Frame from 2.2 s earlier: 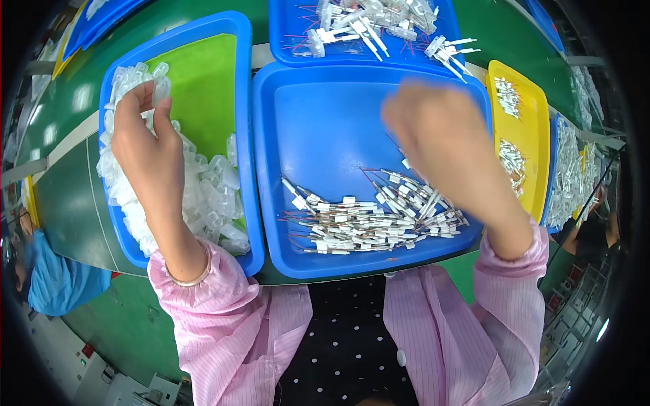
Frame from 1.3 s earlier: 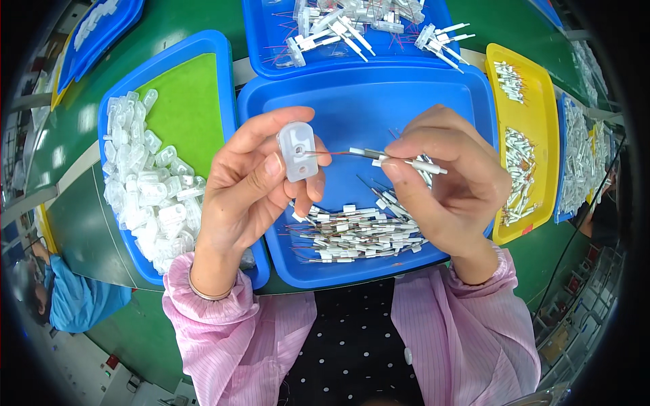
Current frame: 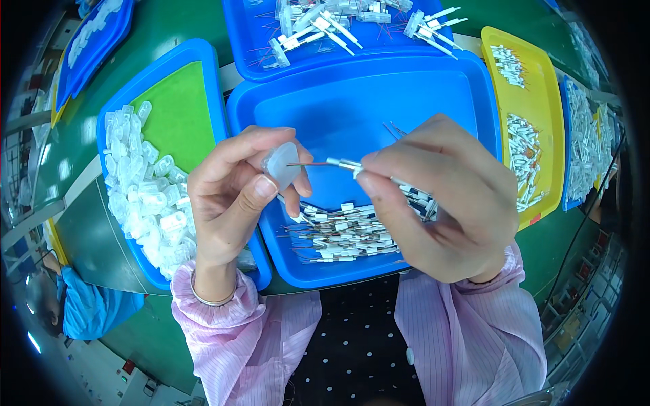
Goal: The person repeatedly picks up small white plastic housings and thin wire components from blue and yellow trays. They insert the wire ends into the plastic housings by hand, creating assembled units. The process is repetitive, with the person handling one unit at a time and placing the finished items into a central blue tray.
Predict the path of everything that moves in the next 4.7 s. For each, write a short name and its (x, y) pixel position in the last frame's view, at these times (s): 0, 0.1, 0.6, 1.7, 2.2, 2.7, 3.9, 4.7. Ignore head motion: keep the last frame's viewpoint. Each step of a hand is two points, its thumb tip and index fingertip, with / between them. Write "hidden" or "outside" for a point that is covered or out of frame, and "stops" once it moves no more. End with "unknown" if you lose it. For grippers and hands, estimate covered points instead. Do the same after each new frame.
translucent plastic housing: (281, 165) (279, 165) (297, 173) (285, 159) (291, 153) (292, 161) (288, 162) (285, 161)
white electrode with wire: (357, 166) (350, 185) (335, 169) (315, 156) (316, 159) (322, 163) (326, 167) (324, 168)
white electrode with red wire: hidden hidden hidden hidden (467, 182) (378, 183) (353, 213) (348, 204)
left hand: (269, 181)/(282, 128) (265, 179)/(280, 126) (300, 190)/(304, 141) (283, 173)/(282, 135) (274, 163)/(293, 115) (272, 170)/(295, 117) (275, 174)/(292, 120) (270, 173)/(285, 116)
right hand: (377, 183)/(377, 165) (376, 196)/(372, 183) (357, 173)/(349, 159) (520, 89)/(517, 82) (460, 179)/(473, 166) (401, 190)/(406, 181) (382, 236)/(372, 235) (374, 227)/(369, 225)

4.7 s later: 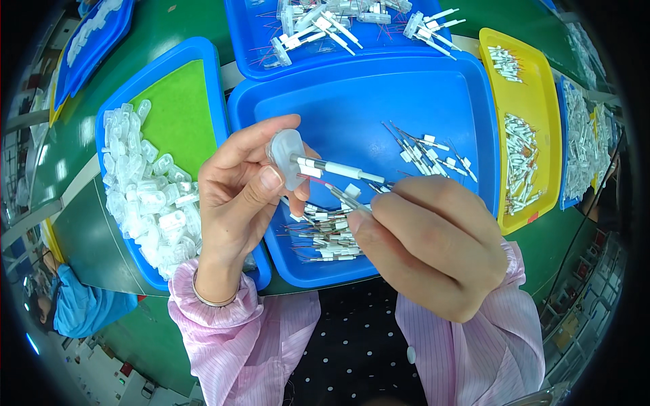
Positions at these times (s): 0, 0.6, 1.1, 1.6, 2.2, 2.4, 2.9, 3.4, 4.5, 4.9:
translucent plastic housing: (287, 158) (291, 157) (300, 165) (304, 168) (332, 148) (367, 26) hidden hidden hidden hidden
white electrode with wire: (326, 165) (330, 165) (336, 165) (345, 162) (381, 133) outside hidden hidden hidden hidden
white electrode with red wire: (350, 201) (346, 209) (357, 203) (348, 172) (384, 147) outside hidden hidden hidden hidden
translucent plastic housing: hidden hidden hidden hidden hidden hidden (134, 193) (247, 149) (304, 187) (313, 182)
white electrode with wire: hidden hidden hidden hidden hidden hidden hidden (339, 154) (330, 194) (336, 184)
left hand: (273, 169)/(288, 113) (281, 171)/(291, 116) (298, 189)/(309, 128) (314, 195)/(309, 154) (282, 173)/(270, 124) (145, 214)/(148, 188) (146, 197)/(128, 164) (220, 158)/(244, 97) (295, 198)/(314, 151) (308, 200)/(315, 156)
right hand: (376, 224)/(373, 221) (368, 240)/(361, 241) (357, 213)/(354, 193) (345, 183)/(342, 166) (369, 158)/(370, 141) (395, 11)/(407, 18) (329, 189)/(326, 180) (343, 167)/(340, 167) (365, 207)/(347, 193) (352, 183)/(349, 180)

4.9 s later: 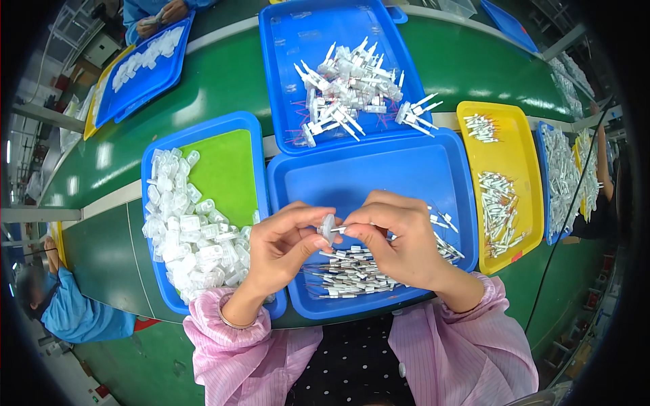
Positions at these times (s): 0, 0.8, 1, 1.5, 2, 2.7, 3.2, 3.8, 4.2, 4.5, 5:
translucent plastic housing: (328, 228) (276, 191) (290, 202) (298, 199) (308, 214) (311, 217) (314, 221) (343, 212) hidden hidden hidden
white electrode with wire: (343, 229) (298, 183) (313, 195) (318, 192) (327, 210) (336, 222) (345, 222) (373, 204) hidden hidden hidden
white electrode with red wire: hidden hidden hidden (506, 154) (370, 224) (350, 234) (348, 229) (375, 213) hidden hidden hidden
translucent plastic housing: hidden hidden hidden hidden hidden hidden hidden hidden hidden (186, 188) (285, 194)
left hand: (324, 241)/(330, 211) (276, 197)/(273, 176) (289, 206)/(285, 184) (293, 201)/(297, 183) (300, 222)/(311, 193) (315, 235)/(313, 196) (322, 240)/(311, 203) (304, 216)/(298, 184) (181, 202)/(177, 192) (192, 187)/(183, 173) (279, 196)/(289, 166)
right hand: (354, 229)/(352, 227) (453, 169)/(456, 161) (496, 178)/(500, 169) (505, 162)/(506, 155) (372, 235)/(371, 221) (348, 242)/(349, 225) (342, 236)/(342, 229) (362, 219)/(363, 210) (370, 36)/(384, 53) (348, 208)/(344, 204) (333, 242)/(334, 235)

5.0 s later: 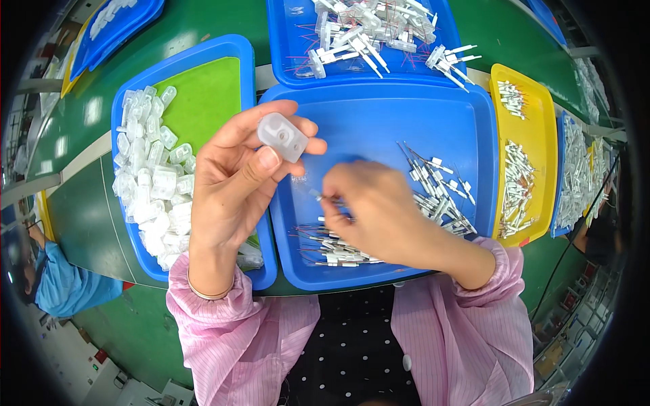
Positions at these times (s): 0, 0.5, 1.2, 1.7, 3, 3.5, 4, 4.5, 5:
translucent plastic housing: (282, 137) (298, 165) (309, 173) (319, 179) (329, 186) (335, 172) (300, 179) (317, 165) (320, 177)
white electrode with wire: (327, 199) (380, 198) (384, 187) (372, 189) (358, 193) (364, 174) (326, 182) (345, 167) (353, 184)
white electrode with red wire: hidden hidden hidden hidden hidden hidden (509, 130) (501, 158) (413, 194)
left hand: (275, 139)/(290, 98) (280, 177)/(311, 120) (304, 191)/(322, 131) (317, 194)/(332, 147) (333, 202)/(330, 161) (328, 183)/(338, 152) (293, 192)/(306, 150) (310, 181)/(325, 131) (319, 202)/(331, 142)
right hand: (337, 201)/(340, 192) (399, 201)/(399, 182) (397, 194)/(396, 179) (390, 194)/(387, 179) (524, 121)/(522, 116) (522, 117)/(524, 116) (515, 135)/(513, 128) (497, 163)/(506, 151) (415, 203)/(422, 180)

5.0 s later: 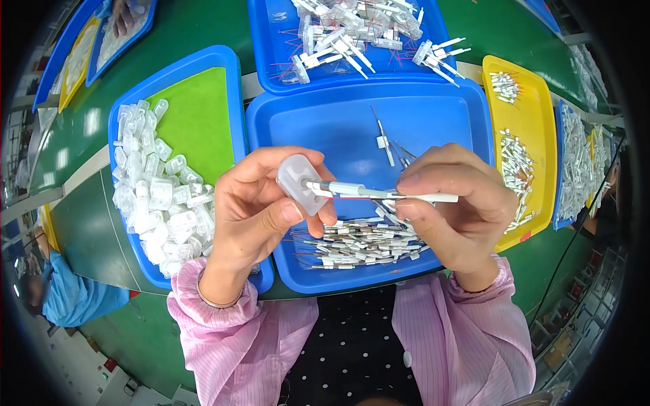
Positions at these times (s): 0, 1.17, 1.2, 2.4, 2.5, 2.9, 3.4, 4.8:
translucent plastic housing: (302, 184) (303, 190) (303, 190) (313, 181) (316, 185) (319, 178) (376, 40) (377, 65)
white electrode with wire: (335, 189) (346, 197) (346, 197) (355, 182) (359, 186) (355, 174) (403, 33) hidden
white electrode with red wire: (396, 197) (377, 231) (373, 231) (358, 199) (362, 195) (356, 191) (403, 44) hidden
left hand: (301, 209)/(312, 149) (304, 214)/(312, 152) (304, 214)/(312, 152) (316, 208)/(316, 163) (324, 213)/(318, 163) (319, 202)/(316, 162) outside outside
right hand: (400, 205)/(404, 183) (378, 231)/(377, 208) (373, 235)/(370, 212) (354, 210)/(364, 187) (350, 210)/(356, 191) (347, 195)/(347, 183) (409, 43)/(410, 53) unknown

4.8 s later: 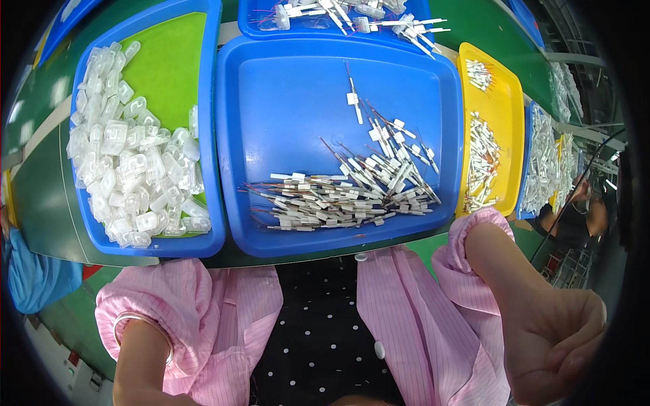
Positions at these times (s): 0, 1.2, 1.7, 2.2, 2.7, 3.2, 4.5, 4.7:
white electrode with wire: hidden hidden hidden hidden hidden hidden (349, 92) (338, 101)

